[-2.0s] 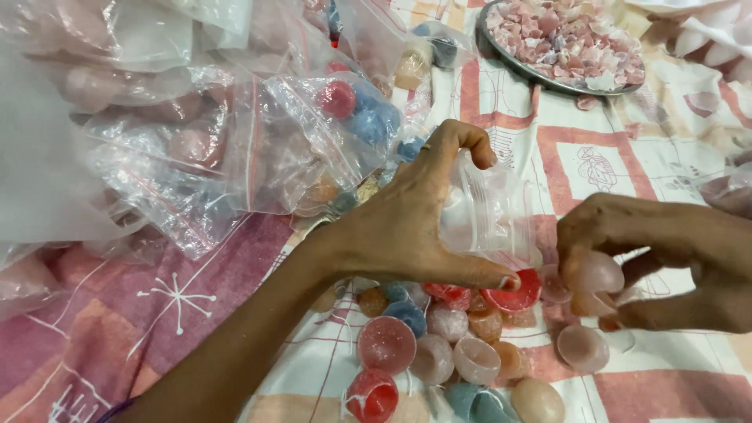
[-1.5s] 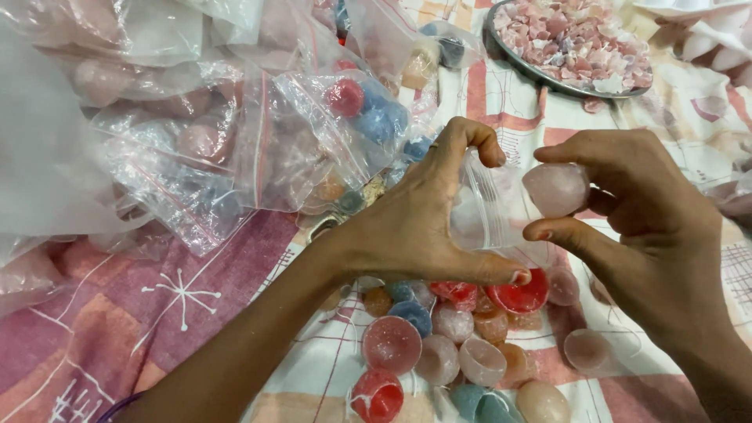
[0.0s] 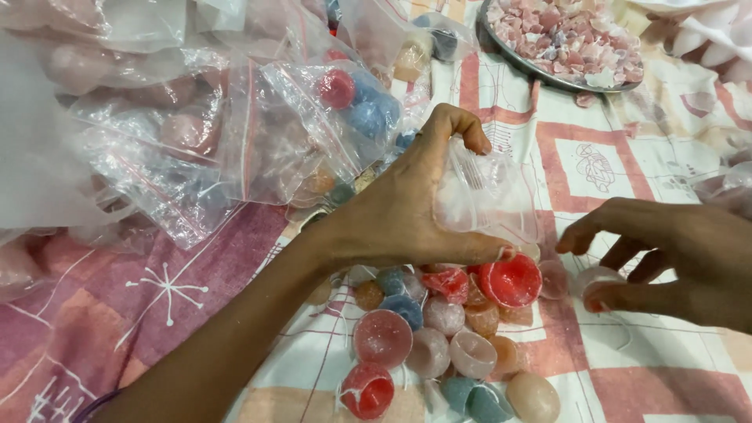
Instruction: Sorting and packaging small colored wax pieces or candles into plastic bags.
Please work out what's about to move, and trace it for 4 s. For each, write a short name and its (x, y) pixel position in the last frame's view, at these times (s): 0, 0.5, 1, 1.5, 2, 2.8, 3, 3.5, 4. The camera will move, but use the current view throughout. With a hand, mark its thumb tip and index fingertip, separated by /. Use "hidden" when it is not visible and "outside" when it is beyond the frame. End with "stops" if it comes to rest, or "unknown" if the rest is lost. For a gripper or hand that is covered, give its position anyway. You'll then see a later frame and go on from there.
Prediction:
clear zip bag for pale pink wax cups: (486, 200) (487, 201) (488, 191) (486, 189) (468, 186) (462, 167) (477, 185) (472, 184) (559, 156)
pale pink wax cup: (597, 286) (619, 166) hidden hidden hidden hidden hidden hidden hidden
pale pink wax cup: (601, 281) (601, 281) (601, 281) (570, 245) hidden hidden hidden hidden hidden
pale pink wax cup: (427, 352) (427, 352) (427, 352) (427, 352) (427, 352) (463, 319) (657, 182) hidden hidden
left hand: (497, 263)/(479, 144) (499, 261)/(480, 143) (498, 253)/(476, 141) (501, 247)/(474, 137) (498, 246)/(474, 133) (463, 184)/(436, 104) (488, 217)/(465, 122) (494, 223)/(484, 127) (481, 164)/(492, 172)
right hand: (582, 302)/(565, 259) (579, 210)/(599, 163) (608, 223)/(601, 202) (570, 263)/(567, 224) (539, 208)/(534, 169) (485, 361)/(475, 317) (532, 253)/(546, 220) (504, 263)/(507, 202) (610, 218)/(636, 136)

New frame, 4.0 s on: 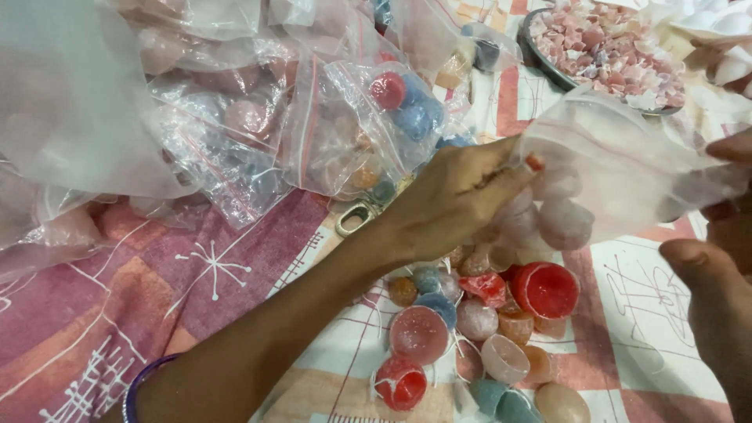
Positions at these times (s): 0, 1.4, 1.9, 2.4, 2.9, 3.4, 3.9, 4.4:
clear zip bag for pale pink wax cups: (611, 170) (593, 200) (598, 202) (598, 217) (600, 222) (600, 202) (607, 123) (531, 137)
left hand: (529, 172)/(536, 182) (543, 144)/(560, 143) (565, 146)/(557, 154) (596, 193)/(578, 172) (588, 198)/(586, 199) (582, 169)/(575, 167) (542, 164)/(521, 130) (476, 221)/(486, 207)
right hand: (663, 235)/(693, 157) (711, 164)/(671, 152) (716, 171)/(671, 185) (697, 195)/(679, 187) (685, 201)/(674, 170) (695, 177)/(680, 192) (628, 182)/(614, 139) (563, 222)/(533, 200)

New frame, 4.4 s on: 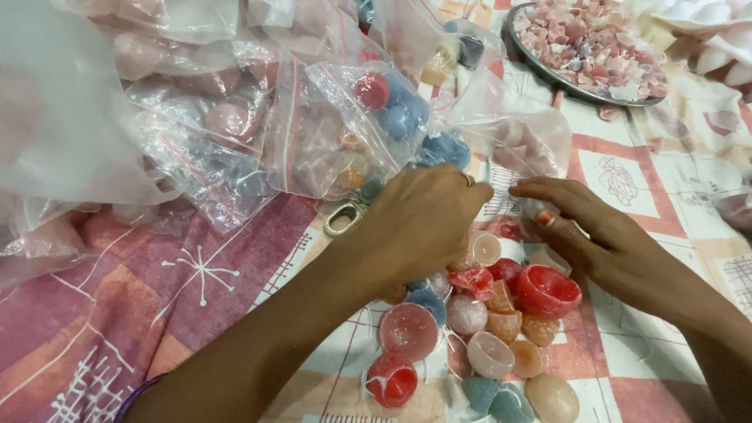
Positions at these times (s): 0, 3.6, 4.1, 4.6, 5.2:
clear zip bag for yellow and orange wax pieces: hidden hidden (527, 160) (525, 175) (500, 155)
left hand: (462, 216)/(472, 202) (545, 219)/(532, 225) (484, 121)/(489, 118) (481, 129)/(475, 145) (574, 278)/(586, 193)

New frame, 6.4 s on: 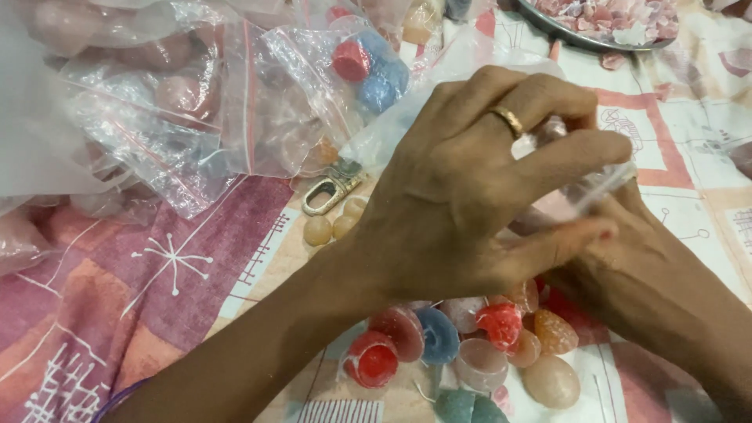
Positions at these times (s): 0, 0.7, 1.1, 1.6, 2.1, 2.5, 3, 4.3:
clear zip bag for yellow and orange wax pieces: (493, 129) (500, 215) (510, 231) (512, 237) (507, 233) (509, 240) (519, 248) (509, 228)
left hand: (591, 222)/(608, 156) (511, 380)/(602, 194) (498, 374)/(615, 176) (525, 337)/(607, 189) (523, 320)/(587, 183) (516, 327)/(585, 177) (526, 334)/(592, 189) (523, 320)/(589, 175)
right hand: (544, 273)/(524, 227) (517, 305)/(526, 303) (544, 319)/(527, 300) (553, 320)/(528, 296) (539, 310)/(514, 255) (527, 311)/(499, 269) (535, 321)/(509, 273) (550, 298)/(518, 241)

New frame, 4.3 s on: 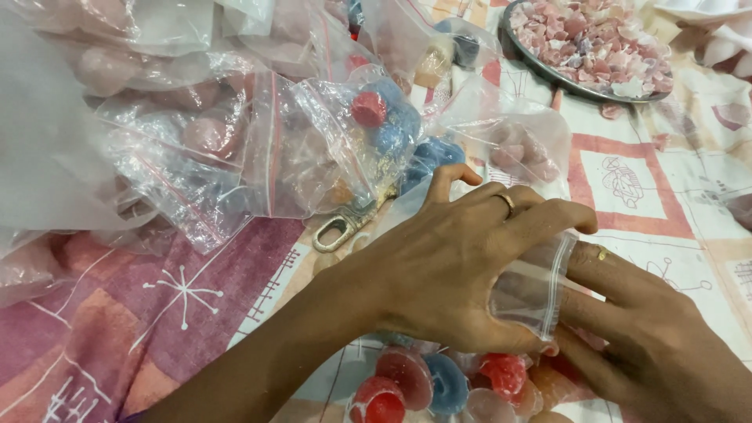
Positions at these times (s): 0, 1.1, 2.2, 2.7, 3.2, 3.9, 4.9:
clear zip bag for yellow and orange wax pieces: (511, 270) (518, 277) (520, 256) (473, 155) (441, 134) (446, 141) (512, 213)
bunch of small yellow wax candles: (340, 253) (340, 253) (340, 253) (340, 253) (340, 253) (384, 320) (660, 197)
left hand: (527, 363)/(587, 226) (532, 363)/(590, 223) (539, 346)/(583, 196) (496, 170)/(481, 48) (454, 136)/(446, 24) (458, 152)/(450, 37) (533, 270)/(540, 142)
right hand: (550, 339)/(519, 283) (552, 341)/(527, 288) (577, 304)/(564, 276) (584, 279)/(568, 255) (429, 329)/(384, 286) (412, 355)/(384, 309) (602, 194)/(624, 136)

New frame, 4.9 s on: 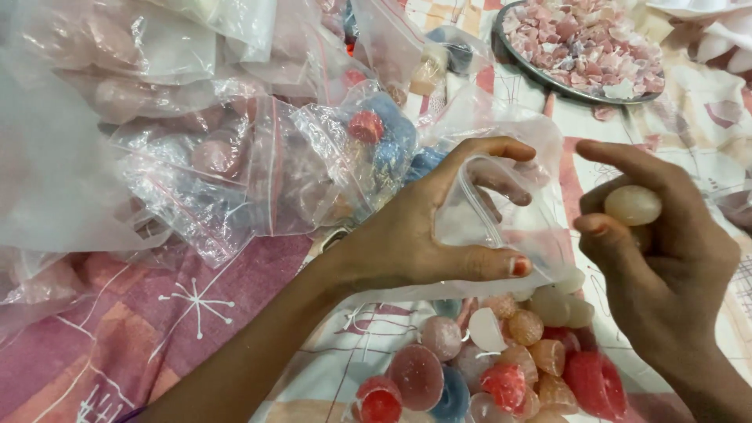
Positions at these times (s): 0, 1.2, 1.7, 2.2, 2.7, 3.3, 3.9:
clear zip bag for yellow and orange wax pieces: (493, 229) (454, 200) (444, 198) (448, 199) (457, 200) (457, 211) (459, 208)
bunch of orange textured wax candles: (529, 335) (529, 335) (529, 335) (529, 335) (511, 336) (494, 336) (531, 322)
left hand: (511, 283)/(519, 162) (465, 195)/(477, 90) (439, 171)/(461, 79) (451, 183)/(470, 90) (464, 192)/(478, 101) (458, 195)/(481, 107) (463, 205)/(483, 110)
right hand: (577, 208)/(596, 153) (622, 188)/(647, 145) (496, 284)/(470, 247) (489, 285)/(470, 255) (567, 388)/(519, 375) (526, 383)/(493, 337) (537, 345)/(507, 315)

